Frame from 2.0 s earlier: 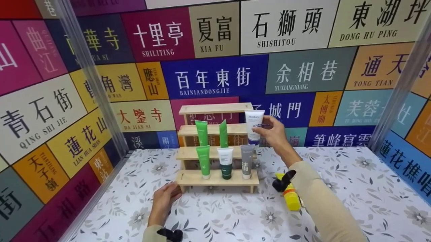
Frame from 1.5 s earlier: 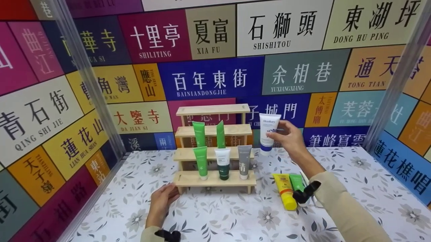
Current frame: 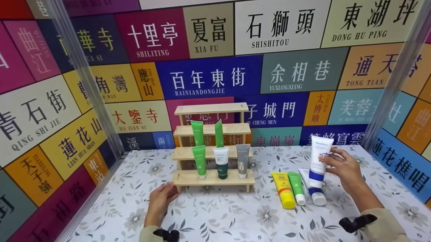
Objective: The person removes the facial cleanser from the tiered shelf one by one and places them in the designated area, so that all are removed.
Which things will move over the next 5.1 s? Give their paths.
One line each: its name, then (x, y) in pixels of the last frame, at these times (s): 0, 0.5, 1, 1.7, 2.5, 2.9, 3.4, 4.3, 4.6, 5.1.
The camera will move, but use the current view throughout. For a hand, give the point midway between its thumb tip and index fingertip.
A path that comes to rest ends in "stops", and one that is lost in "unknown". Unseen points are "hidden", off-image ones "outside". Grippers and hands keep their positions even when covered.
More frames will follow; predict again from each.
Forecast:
white tube with blue band: (319, 158) (330, 172) (332, 181) (328, 184) stops
right hand: (326, 149) (336, 156) (340, 166) (334, 169) (317, 147) (293, 139) (265, 146) (246, 131) (239, 124) (229, 121)

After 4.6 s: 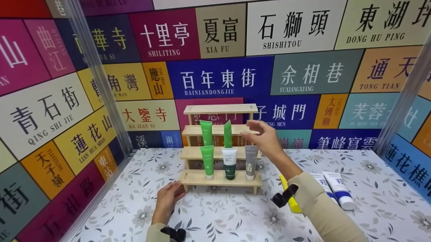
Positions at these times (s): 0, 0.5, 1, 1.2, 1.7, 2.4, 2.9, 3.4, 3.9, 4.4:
green tube with white cap: (228, 135) (228, 135) (228, 135) (228, 135) (225, 135) (231, 120) (247, 116) (279, 125) (315, 142) (344, 161)
right hand: (248, 125) (239, 122) (235, 126) (234, 127) (232, 129) (238, 110) (254, 105) (284, 113) (320, 131) (348, 148)

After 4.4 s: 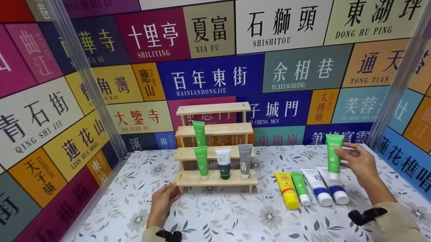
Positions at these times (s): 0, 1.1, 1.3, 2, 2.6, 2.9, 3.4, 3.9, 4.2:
green tube with white cap: (334, 157) (352, 187) (351, 187) (347, 186) stops
right hand: (340, 143) (359, 172) (356, 173) (349, 159) (306, 135) (282, 128) (250, 127) (226, 126) (216, 126)

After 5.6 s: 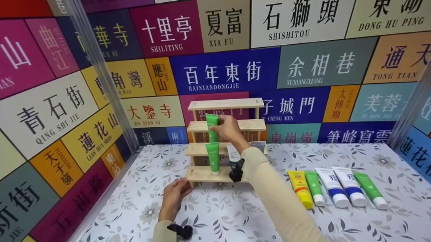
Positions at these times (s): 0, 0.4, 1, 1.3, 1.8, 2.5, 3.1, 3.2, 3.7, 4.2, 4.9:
green tube with white cap: (213, 130) (229, 115) (268, 107) (279, 115) (295, 134) (294, 151) (293, 152) (293, 152) (293, 156) (292, 160) (293, 160)
right hand: (216, 123) (232, 104) (273, 95) (286, 102) (301, 122) (301, 139) (299, 143) (299, 144) (299, 148) (299, 155) (295, 143)

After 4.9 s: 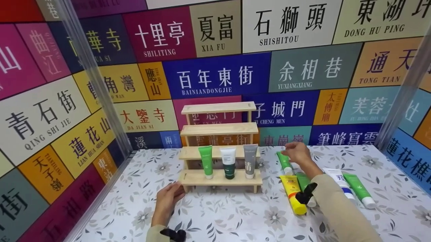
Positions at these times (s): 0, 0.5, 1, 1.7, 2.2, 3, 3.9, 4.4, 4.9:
gray tube: (250, 161) (250, 161) (250, 161) (250, 161) (251, 161) (250, 161) (275, 145) (292, 146) (298, 153)
right hand: (287, 146) (266, 131) (263, 134) (263, 148) (257, 156) (253, 163) (279, 147) (296, 148) (302, 153)

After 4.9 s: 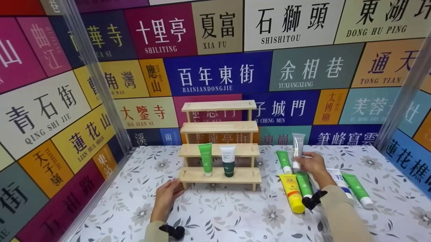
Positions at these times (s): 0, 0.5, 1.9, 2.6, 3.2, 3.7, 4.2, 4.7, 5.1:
right hand: (302, 153) (302, 155) (290, 145) (262, 136) (244, 150) (236, 157) (234, 160) (233, 162) (238, 156)

